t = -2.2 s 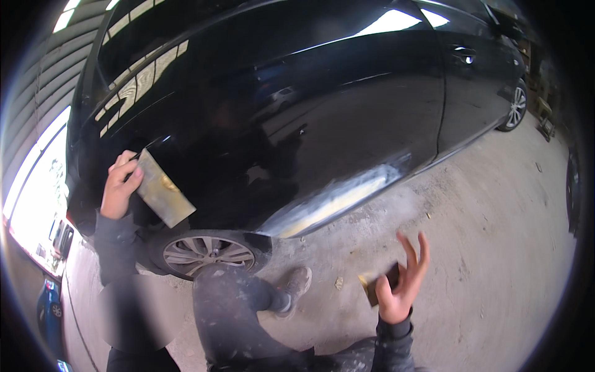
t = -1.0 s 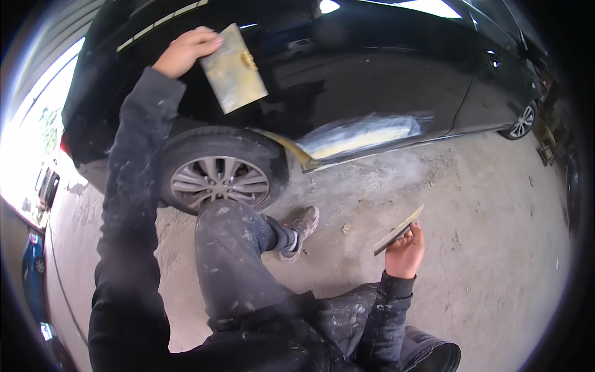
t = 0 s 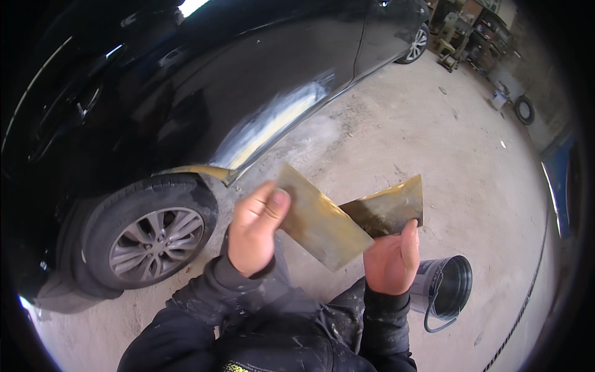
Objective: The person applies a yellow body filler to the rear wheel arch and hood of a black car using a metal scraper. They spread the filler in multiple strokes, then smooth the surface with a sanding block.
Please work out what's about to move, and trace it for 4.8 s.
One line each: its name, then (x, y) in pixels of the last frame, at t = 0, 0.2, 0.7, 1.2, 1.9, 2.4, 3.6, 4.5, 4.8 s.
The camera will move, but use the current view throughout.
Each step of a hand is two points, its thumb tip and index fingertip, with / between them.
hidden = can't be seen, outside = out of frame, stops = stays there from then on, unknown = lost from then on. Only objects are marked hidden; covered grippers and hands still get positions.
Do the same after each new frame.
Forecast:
large metal scraper with yellow filler: (321, 219) (319, 202) (265, 135) (254, 135) (194, 190) (166, 194) (191, 217) (192, 219) (189, 229)
small metal scraper: (389, 208) (369, 203) (379, 159) (292, 127) (336, 132) (298, 134) (237, 149) (231, 154) (234, 155)
left hand: (281, 192)/(292, 196) (292, 173)/(289, 192) (229, 134)/(239, 146) (243, 138)/(244, 136) (162, 196)/(164, 183) (126, 194)/(132, 179) (119, 216)/(109, 194) (130, 198)/(133, 180) (125, 206)/(125, 187)
right hand: (414, 226)/(398, 200) (374, 235)/(369, 200) (395, 168)/(401, 154) (290, 152)/(280, 133) (351, 136)/(351, 125) (302, 150)/(293, 138) (226, 162)/(216, 159) (220, 168)/(208, 166) (225, 167)/(213, 166)

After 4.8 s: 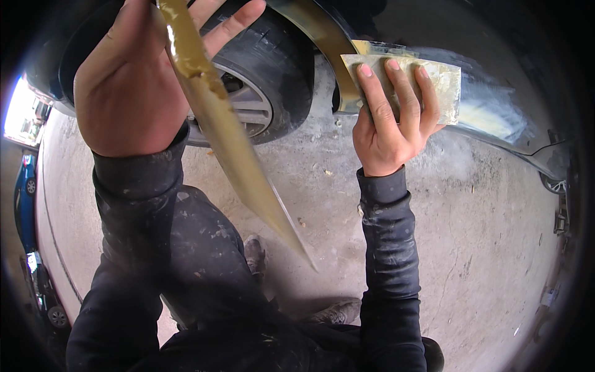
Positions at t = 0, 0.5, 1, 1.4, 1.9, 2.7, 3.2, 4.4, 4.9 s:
large metal scraper with yellow filler: (225, 130) (208, 123) (186, 117) (182, 106) (181, 86) (171, 116) (164, 112) (151, 104) (147, 97)
small metal scraper: (404, 89) (404, 105) (407, 119) (409, 129) (458, 110) (441, 99) (420, 125) (456, 102) (422, 130)
left hand: (133, 16)/outside outside (129, 24)/outside outside (135, 8)/(148, 25) (217, 22)/outside (129, 25)/(139, 32) (126, 13)/(141, 36) (131, 9)/(146, 32)
right hand: (372, 89)/(359, 68) (368, 105)/(362, 91) (375, 117)/(371, 104) (381, 128)/(376, 116) (430, 108)/(425, 90) (408, 96)/(402, 82) (393, 123)/(387, 110) (427, 97)/(426, 81) (396, 130)/(395, 118)

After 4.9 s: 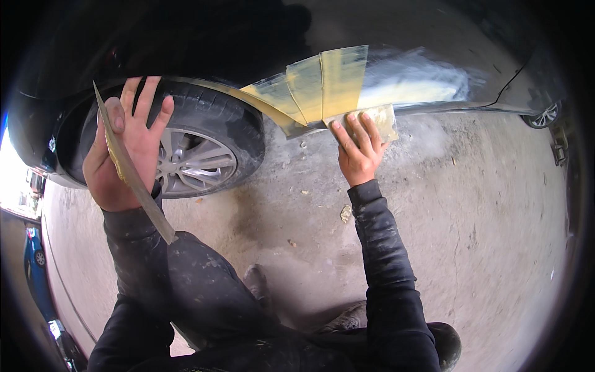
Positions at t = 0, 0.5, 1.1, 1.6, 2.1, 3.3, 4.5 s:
large metal scraper with yellow filler: (126, 169) (135, 161) (135, 187) (119, 171) (111, 169) (108, 165) (118, 164)
small metal scraper: (363, 126) (351, 93) (337, 125) (331, 153) (335, 150) (303, 110) (374, 121)
left hand: (101, 116)/(114, 130) (106, 113)/(119, 129) (97, 122)/(109, 132) (101, 112)/(106, 127) (95, 113)/(101, 127) (89, 108)/(102, 128) (96, 108)/(107, 126)
right hand: (340, 135)/(332, 125) (320, 106)/(306, 91) (312, 130)/(302, 122) (337, 155)/(338, 141) (349, 148)/(347, 135) (309, 109)/(312, 96) (358, 131)/(347, 116)

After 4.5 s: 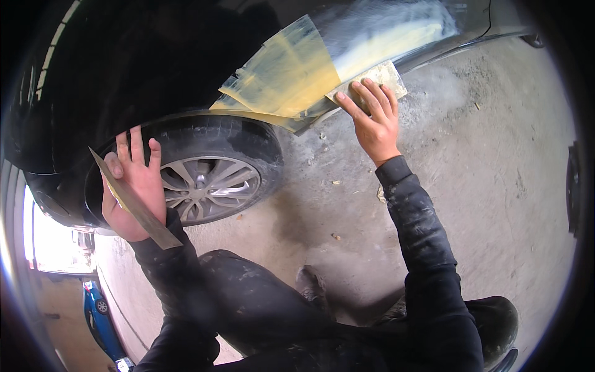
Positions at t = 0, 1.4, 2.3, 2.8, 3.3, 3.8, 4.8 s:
small metal scraper: (369, 88) (359, 42) (397, 34) (387, 27) (390, 71) (412, 100) (408, 12)
right hand: (358, 105)/(339, 94) (350, 59)/(323, 49) (383, 49)/(363, 35) (374, 38)/(354, 25) (377, 84)/(361, 73) (398, 114)/(383, 101) (391, 30)/(380, 11)

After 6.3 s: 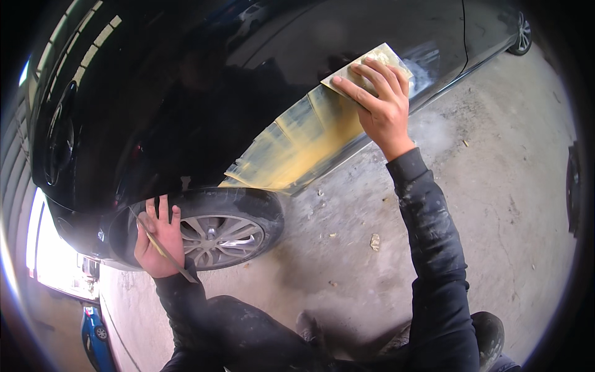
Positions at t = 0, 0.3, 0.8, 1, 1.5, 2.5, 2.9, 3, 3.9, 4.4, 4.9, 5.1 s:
large metal scraper with yellow filler: (163, 249) (163, 250) (161, 247) (160, 250) (163, 250) (228, 235) (240, 244) (226, 246) (200, 261) (85, 189) (71, 179) (81, 172)
small metal scraper: (368, 74) (376, 133) (339, 95) (349, 129) (334, 138) (374, 157) (274, 230) (272, 239) (239, 232) (433, 119) (410, 68) (403, 61)
left hand: (138, 222)/(148, 233) (137, 222)/(148, 233) (138, 220)/(147, 230) (136, 220)/(147, 230) (139, 219)/(148, 229) (184, 226)/(192, 213) (203, 239)/(213, 233) (187, 243)/(198, 236) (193, 283)/(180, 253) (47, 196)/(54, 177) (48, 156)/(56, 142) (57, 151)/(62, 149)
right hand: (362, 97)/(346, 85) (367, 149)/(353, 139) (336, 113)/(311, 102) (338, 140)/(323, 134) (326, 149)/(306, 143) (403, 163)/(390, 138) (291, 247)/(274, 219) (282, 256)/(269, 233) (239, 272)/(214, 255) (419, 132)/(417, 114) (397, 85)/(388, 69) (390, 80)/(379, 65)

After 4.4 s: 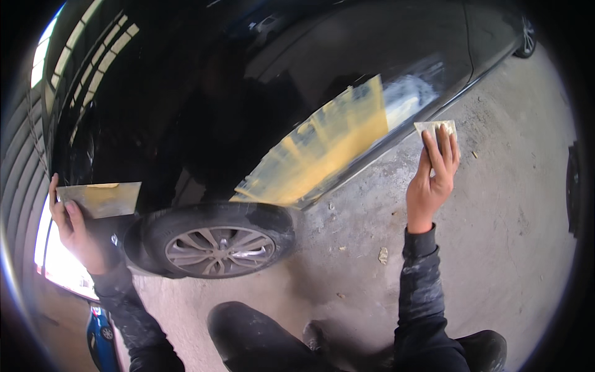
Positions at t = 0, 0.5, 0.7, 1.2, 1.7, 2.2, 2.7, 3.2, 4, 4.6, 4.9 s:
large metal scraper with yellow filler: (102, 199) (88, 188) (98, 182) (96, 182) (94, 185) (93, 192) (89, 195) (80, 198) (71, 188) (77, 193) (75, 198)
small metal scraper: (436, 135) (414, 83) (407, 76) (404, 111) (414, 141) (419, 70) (414, 101) (428, 140) (431, 76) (451, 113) (445, 62)
left hand: (65, 204)/(72, 186) (65, 165)/(73, 153) (75, 161)/(79, 159) (73, 160)/(79, 150) (71, 161)/(79, 151) (72, 166)/(80, 160) (70, 166)/(81, 156) (65, 171)/(82, 158) (63, 167)/(79, 145) (64, 167)/(80, 148) (62, 171)/(77, 153)
right hand: (422, 149)/(420, 131) (401, 101)/(391, 85) (395, 96)/(384, 82) (389, 130)/(382, 119) (402, 155)/(395, 146) (406, 91)/(396, 74) (400, 120)/(393, 107) (412, 151)/(407, 139) (416, 94)/(411, 80) (436, 126)/(433, 113) (434, 77)/(429, 63)

